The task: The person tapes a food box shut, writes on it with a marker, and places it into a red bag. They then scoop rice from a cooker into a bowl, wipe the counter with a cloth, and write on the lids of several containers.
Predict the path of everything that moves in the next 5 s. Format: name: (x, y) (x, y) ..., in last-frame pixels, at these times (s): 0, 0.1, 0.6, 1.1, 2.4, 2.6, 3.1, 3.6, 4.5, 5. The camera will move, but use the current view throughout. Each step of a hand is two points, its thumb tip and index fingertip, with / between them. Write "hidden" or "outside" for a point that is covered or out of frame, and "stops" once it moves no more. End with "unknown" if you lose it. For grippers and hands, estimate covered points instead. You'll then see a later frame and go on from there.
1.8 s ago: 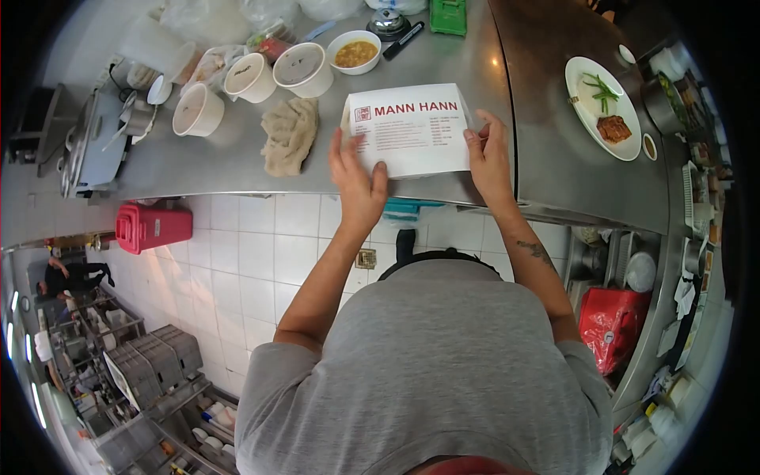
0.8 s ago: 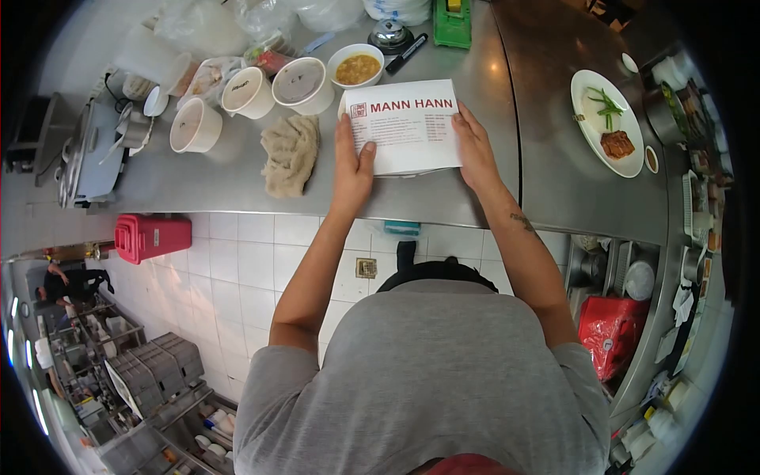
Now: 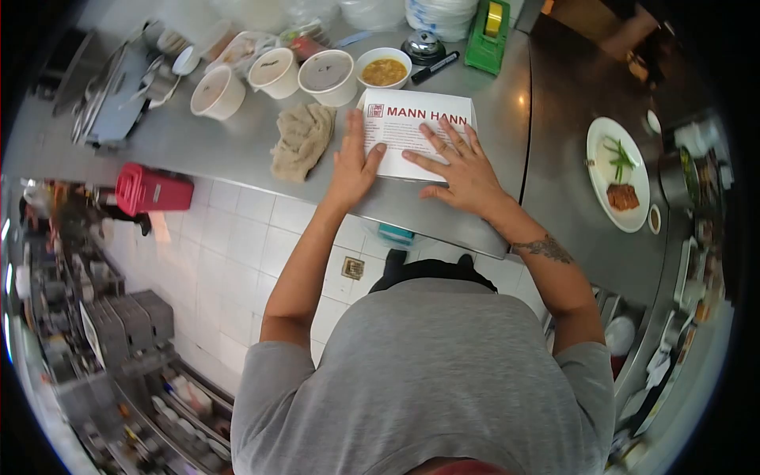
white Mann Hann food box: (417, 134) (418, 135) (422, 132) (422, 129) (424, 132) (424, 132) (416, 134) (419, 137) (401, 129) (409, 141)
left hand: (379, 148)/(358, 117) (369, 149)/(342, 126) (366, 150)/(359, 149) (352, 104)/(348, 110) (444, 62)/(434, 72) (401, 140)/(400, 145) (407, 180)/(385, 167) (385, 184)/(333, 163) (493, 25)/(479, 29) (480, 53)/(470, 50)
right hand: (426, 188)/(411, 150) (427, 189)/(408, 158) (431, 176)/(411, 156) (419, 180)/(413, 154) (420, 179)/(417, 157) (421, 179)/(420, 162) (424, 179)/(411, 165) (427, 186)/(412, 167) (371, 131)/(359, 122) (359, 118)/(360, 116)

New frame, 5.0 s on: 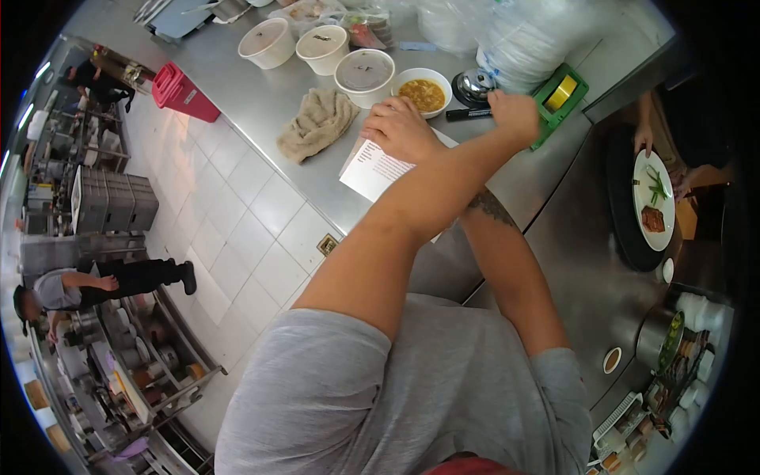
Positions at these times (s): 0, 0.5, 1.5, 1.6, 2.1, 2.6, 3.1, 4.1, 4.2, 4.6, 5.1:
left hand: (527, 122)/(520, 113) (348, 103)/(348, 113) (357, 136)/(367, 136) (356, 136)/(374, 131) (371, 135)/(391, 102) (365, 143)/(383, 111) (371, 139)/(377, 109) (357, 136)/(367, 116) (360, 140)/(372, 117) (356, 137)/(360, 110) (372, 144)/(376, 125)

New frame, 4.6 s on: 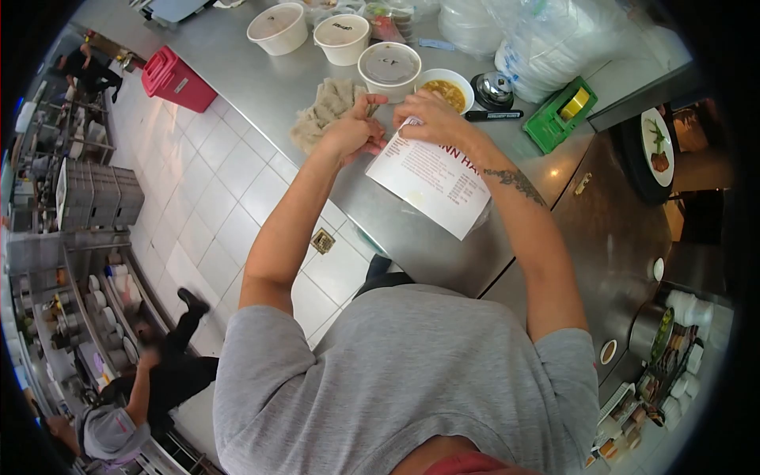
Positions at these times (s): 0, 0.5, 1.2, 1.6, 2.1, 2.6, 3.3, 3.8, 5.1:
left hand: (383, 132)/(386, 104) (395, 140)/(398, 121) (400, 150)/(399, 142) (408, 153)/(406, 124) (467, 205)/(497, 197) (473, 206)/(489, 203) (568, 115)/(558, 111) (561, 127)/(551, 114) (480, 193)/(490, 172)
right hand: (405, 134)/(403, 129) (404, 137)/(402, 133) (491, 204)/(486, 194) (481, 220)/(491, 204) (478, 223)/(484, 206) (464, 216)/(478, 211) (471, 211)/(482, 207) (471, 208)/(482, 208) (468, 211)/(488, 213)

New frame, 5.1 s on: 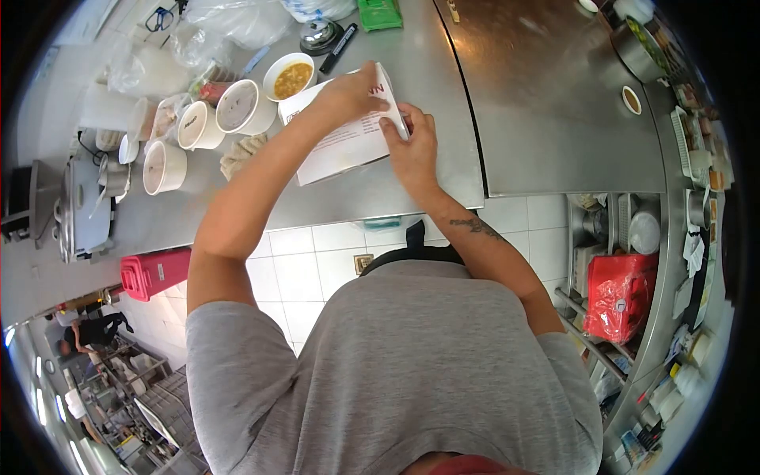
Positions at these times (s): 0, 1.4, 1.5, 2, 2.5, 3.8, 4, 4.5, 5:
white Mann Hann food box: (344, 123) (365, 131) (366, 130) (373, 128) stops
black marker: (338, 47) (341, 18) (342, 23) (380, 199) (314, 133) (311, 93) (310, 97) stops
left hand: (382, 102)/(370, 82) (334, 30)/(323, 18) (336, 40)/(328, 33) (400, 170)/(406, 193) (289, 97)/(332, 117) (336, 85)/(327, 88) stops
right hand: (385, 122)/(403, 106) (365, 136)/(371, 92) (366, 130)/(367, 93) (402, 231)/(415, 210) (473, 296)/(463, 290) (531, 342)/(525, 344) (527, 344)/(521, 346) (531, 334)/(525, 335) (529, 334)/(524, 335)

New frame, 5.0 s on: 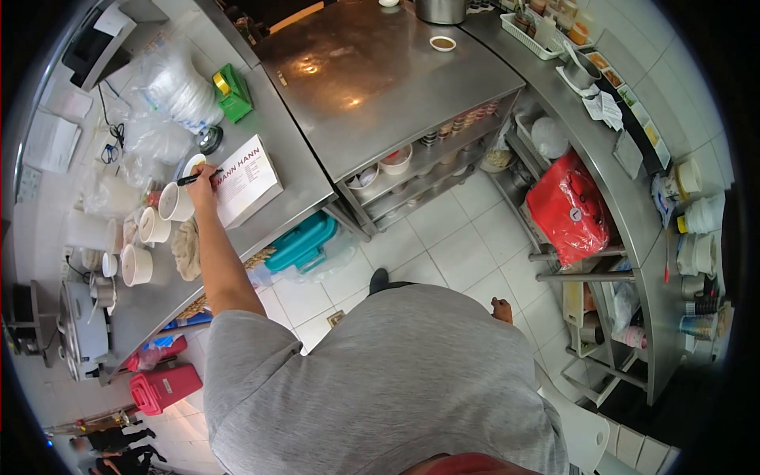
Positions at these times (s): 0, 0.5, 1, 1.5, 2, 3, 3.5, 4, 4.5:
black marker: (197, 177) (197, 176) (198, 174) (203, 171) (204, 172) (209, 166) (211, 164) stops
left hand: (213, 164)/(208, 168) (213, 162)/(206, 169) (211, 161)/(207, 164) (215, 160)/(213, 162) (217, 161)/(214, 162) (219, 155)/(217, 157) (222, 153)/(219, 155) (225, 151)/(222, 154) (227, 149)/(223, 152)

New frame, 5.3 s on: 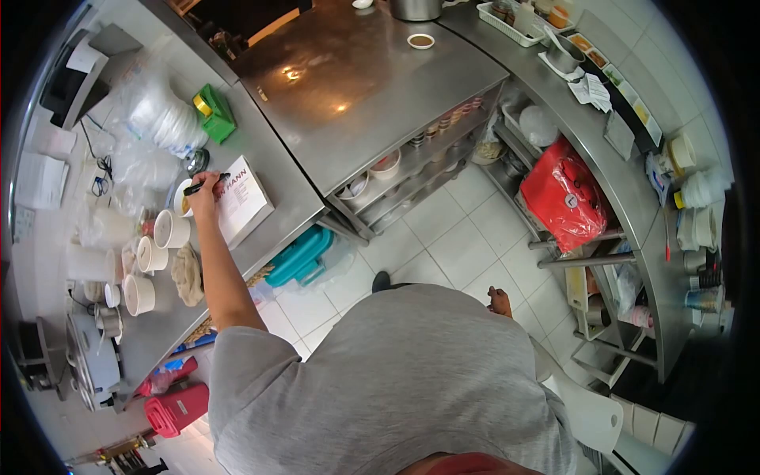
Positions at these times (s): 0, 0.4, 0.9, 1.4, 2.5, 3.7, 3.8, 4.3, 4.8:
black marker: (204, 185) (206, 184) (198, 185) (182, 181) (198, 158) hidden hidden (198, 172) (198, 172)
left hand: (217, 173)/(213, 174) (218, 172)/(214, 174) (192, 171)/(201, 176) (161, 180)/(172, 178) (179, 167)/(190, 162) (205, 165)/(198, 158) (205, 162)/(196, 163) (197, 215)/(196, 222) (200, 215)/(202, 220)
right hand: (490, 286)/(488, 293) (491, 286)/(489, 294) (483, 269)/(479, 270) (257, 159)/(257, 156) (212, 158)/(211, 161) (276, 150)/(277, 150) (266, 175)/(263, 158) (261, 215)/(236, 183) (254, 192)/(233, 174)

